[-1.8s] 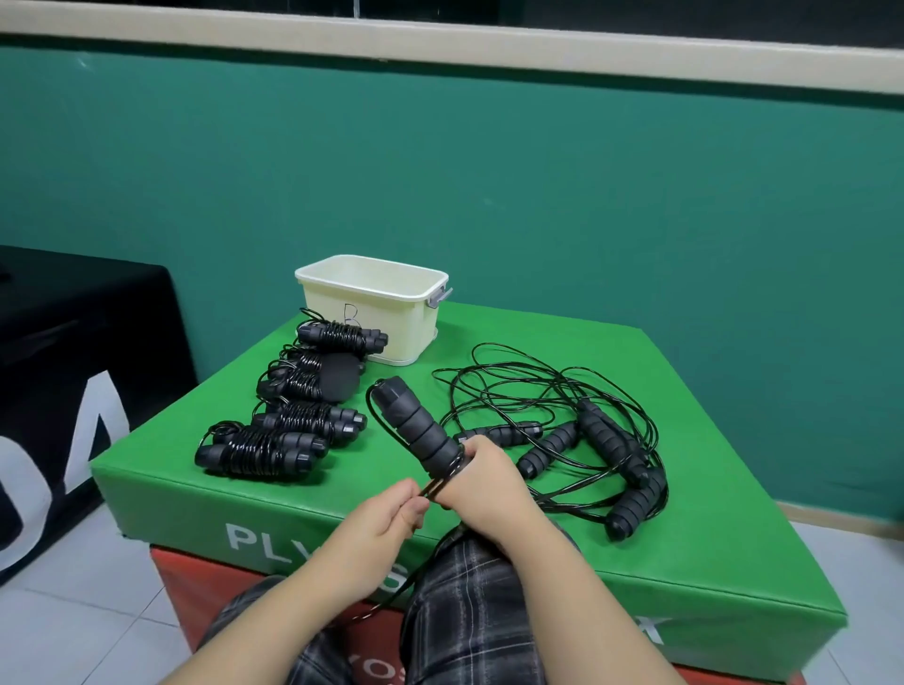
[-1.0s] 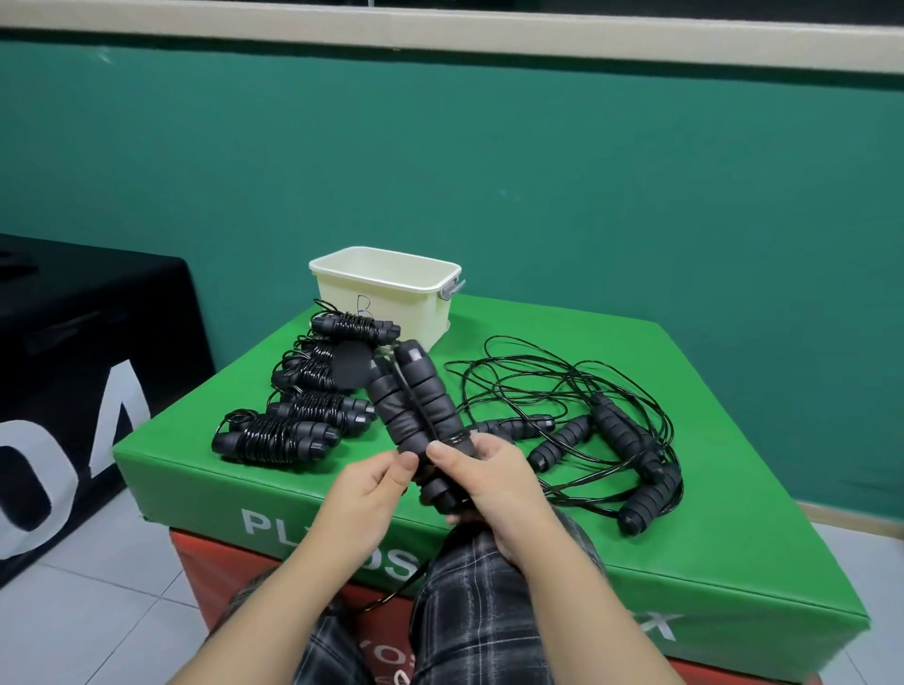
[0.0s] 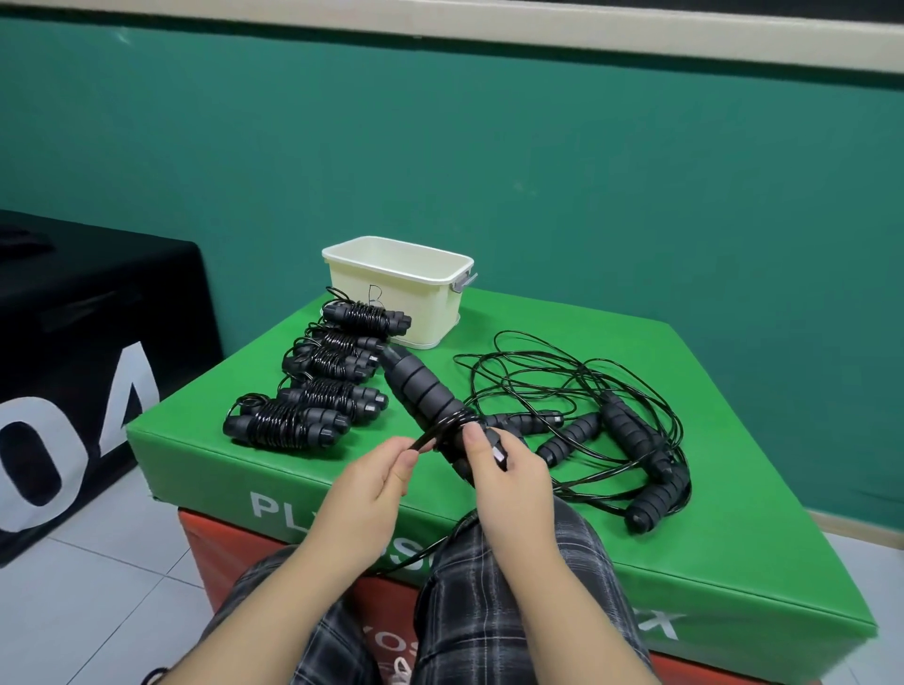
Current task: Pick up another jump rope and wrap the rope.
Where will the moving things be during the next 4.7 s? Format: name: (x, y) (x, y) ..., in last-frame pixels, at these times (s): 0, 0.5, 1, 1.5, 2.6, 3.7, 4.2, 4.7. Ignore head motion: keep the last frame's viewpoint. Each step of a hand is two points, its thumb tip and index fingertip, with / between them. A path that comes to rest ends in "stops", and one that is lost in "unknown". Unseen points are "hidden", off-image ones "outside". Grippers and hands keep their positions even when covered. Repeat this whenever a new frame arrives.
black jump rope with foam handles: (442, 415) (446, 420) (441, 419) (452, 411) (424, 432) (452, 429) (445, 436) (445, 426)
left hand: (415, 447)/(435, 457) (434, 448)/(418, 486) (416, 439)/(422, 477) (430, 454)/(420, 476) (418, 448)/(397, 486) (425, 455)/(410, 473) (444, 438)/(414, 494) (423, 434)/(409, 487)
right hand: (470, 423)/(468, 464) (489, 415)/(481, 426) (416, 455)/(471, 390) (447, 431)/(468, 407) (439, 455)/(433, 398) (467, 437)/(463, 414) (481, 423)/(473, 407) (421, 459)/(476, 391)

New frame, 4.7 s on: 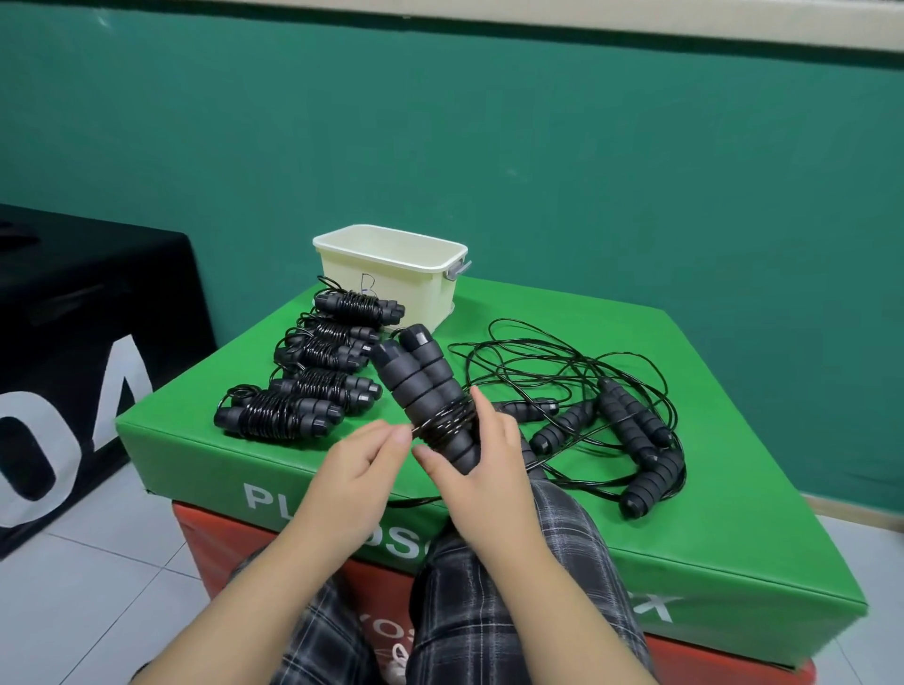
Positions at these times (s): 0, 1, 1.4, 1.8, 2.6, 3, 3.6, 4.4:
left hand: (415, 422)/(402, 476) (405, 431)/(394, 481) (414, 430)/(413, 461) (418, 434)/(415, 458) (405, 444)/(418, 451) (413, 416)/(405, 474) (415, 427)/(414, 451) (415, 434)/(412, 412)
right hand: (414, 448)/(470, 379) (464, 413)/(452, 409) (457, 420)/(453, 393) (411, 452)/(436, 383) (448, 433)/(445, 407) (457, 422)/(446, 384) (401, 462)/(439, 384) (440, 433)/(444, 396)

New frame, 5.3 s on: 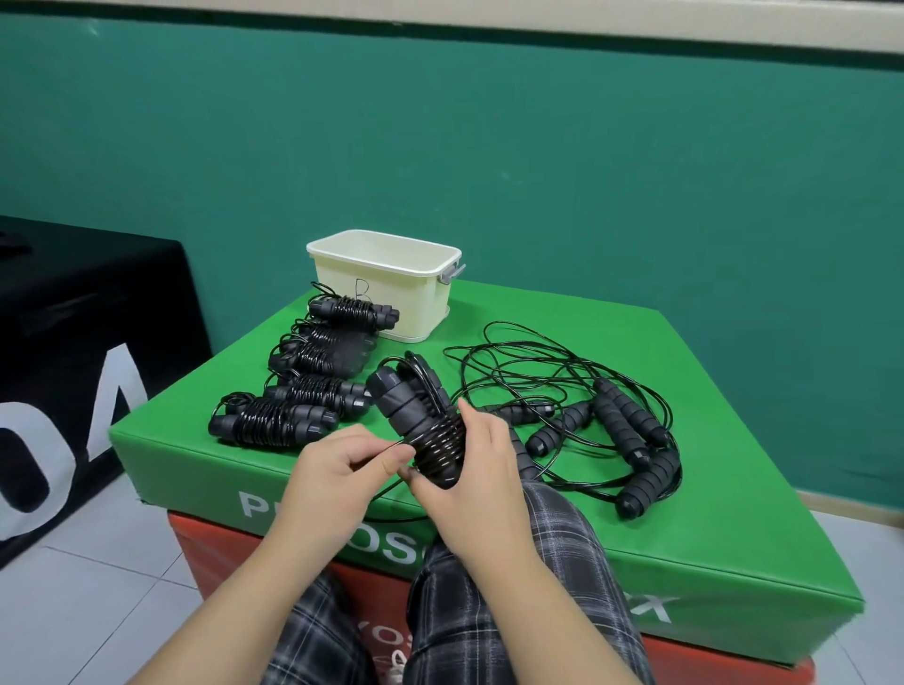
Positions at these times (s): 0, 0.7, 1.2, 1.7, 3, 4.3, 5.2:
black jump rope with foam handles: (428, 432) (430, 440) (432, 451) (427, 438) (423, 457) (427, 449) (428, 436)
left hand: (408, 446)/(418, 459) (394, 437)/(406, 444) (401, 443)/(371, 497) (403, 445)/(406, 459) (395, 428)/(383, 486) (402, 425)/(406, 429) (398, 443)/(404, 457)
right hand: (398, 464)/(455, 387) (411, 450)/(434, 414) (453, 424)/(439, 406) (389, 470)/(439, 385) (427, 440)/(444, 406) (417, 454)/(435, 407) (388, 464)/(440, 387)

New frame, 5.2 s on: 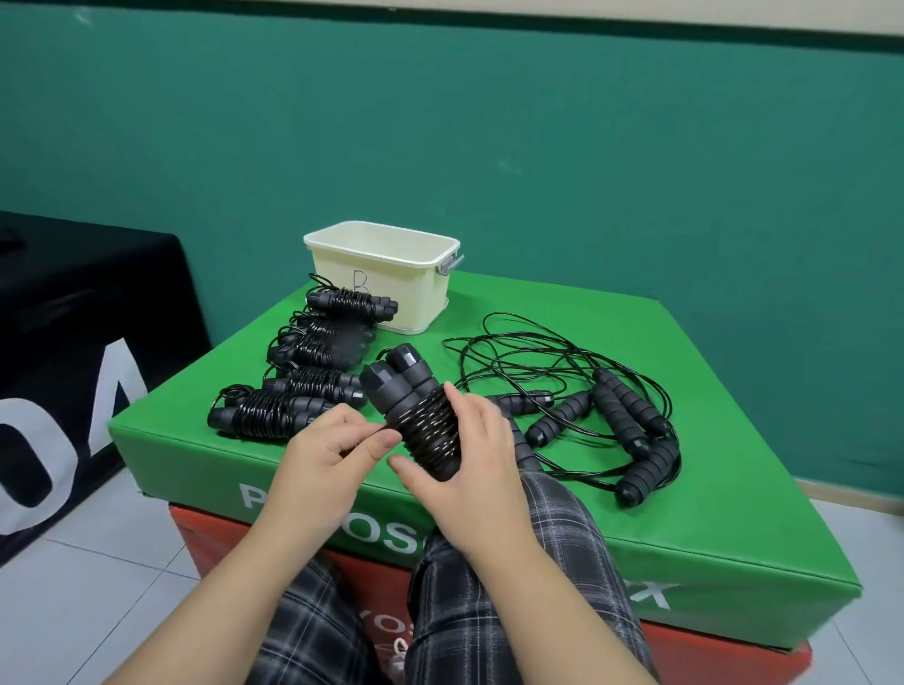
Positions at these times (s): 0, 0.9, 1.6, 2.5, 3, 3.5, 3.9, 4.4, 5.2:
black jump rope with foam handles: (427, 427) (419, 452) (413, 442) (431, 440) (432, 443) (413, 461) (410, 454) (429, 444) (435, 455)
left hand: (397, 434)/(403, 448) (393, 404)/(388, 456) (421, 445)/(392, 442) (401, 425)/(386, 439) (392, 421)/(372, 428) (378, 424)/(373, 436) (412, 396)/(405, 425) (426, 399)/(401, 449) (448, 410)/(456, 414)
right hand: (387, 455)/(439, 378) (418, 430)/(429, 411) (378, 470)/(420, 392) (401, 456)/(443, 397) (402, 450)/(438, 398) (410, 457)/(405, 424) (421, 435)/(414, 392) (400, 450)/(439, 371) (447, 413)/(448, 401)

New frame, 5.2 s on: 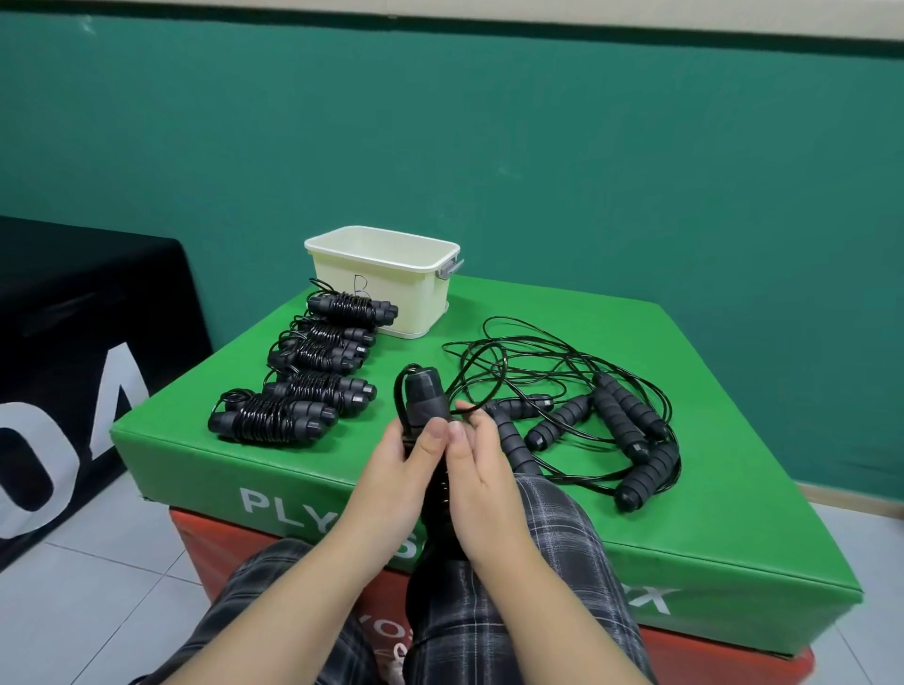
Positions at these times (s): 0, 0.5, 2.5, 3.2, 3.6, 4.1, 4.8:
black jump rope with foam handles: (434, 459) (447, 459) (439, 498) (418, 476) (460, 490) (467, 488) (480, 478)
left hand: (446, 414)/(454, 418) (485, 439)/(457, 403) (447, 458)/(474, 458) (403, 436)/(458, 450) (489, 471)/(468, 437) (494, 483)/(442, 418) (540, 505)/(455, 389)
right hand: (446, 417)/(446, 405) (482, 409)/(453, 420) (497, 401)/(464, 409) (533, 397)/(501, 434) (525, 401)/(501, 460) (486, 414)/(530, 463) (495, 428)/(496, 427)

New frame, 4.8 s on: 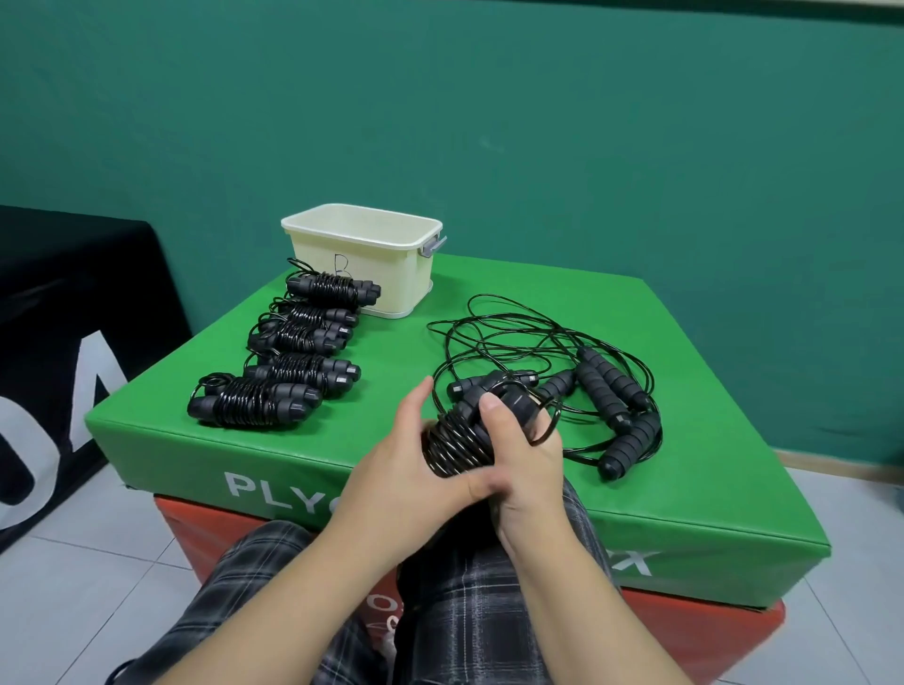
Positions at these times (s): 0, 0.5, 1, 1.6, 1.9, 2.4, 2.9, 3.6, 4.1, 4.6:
black jump rope with foam handles: (463, 452) (456, 452) (454, 470) (453, 475) (453, 473) (452, 468) (472, 475) (509, 499) (511, 494) (539, 490)
left hand: (522, 475)/(437, 365) (493, 466)/(464, 389) (466, 447)/(445, 397) (483, 448)/(472, 413) (483, 439)/(462, 384) (465, 423)/(468, 409) (510, 433)/(483, 430) (547, 457)/(518, 418) (561, 454)/(519, 412) (571, 466)/(527, 445)
right hand: (477, 403)/(479, 402) (480, 393)/(477, 395) (485, 391)/(476, 420) (457, 413)/(462, 411) (497, 381)/(477, 415) (571, 377)/(540, 421) (555, 419)/(525, 476) (609, 433)/(568, 502) (636, 429)/(617, 524) (577, 439)/(585, 474)

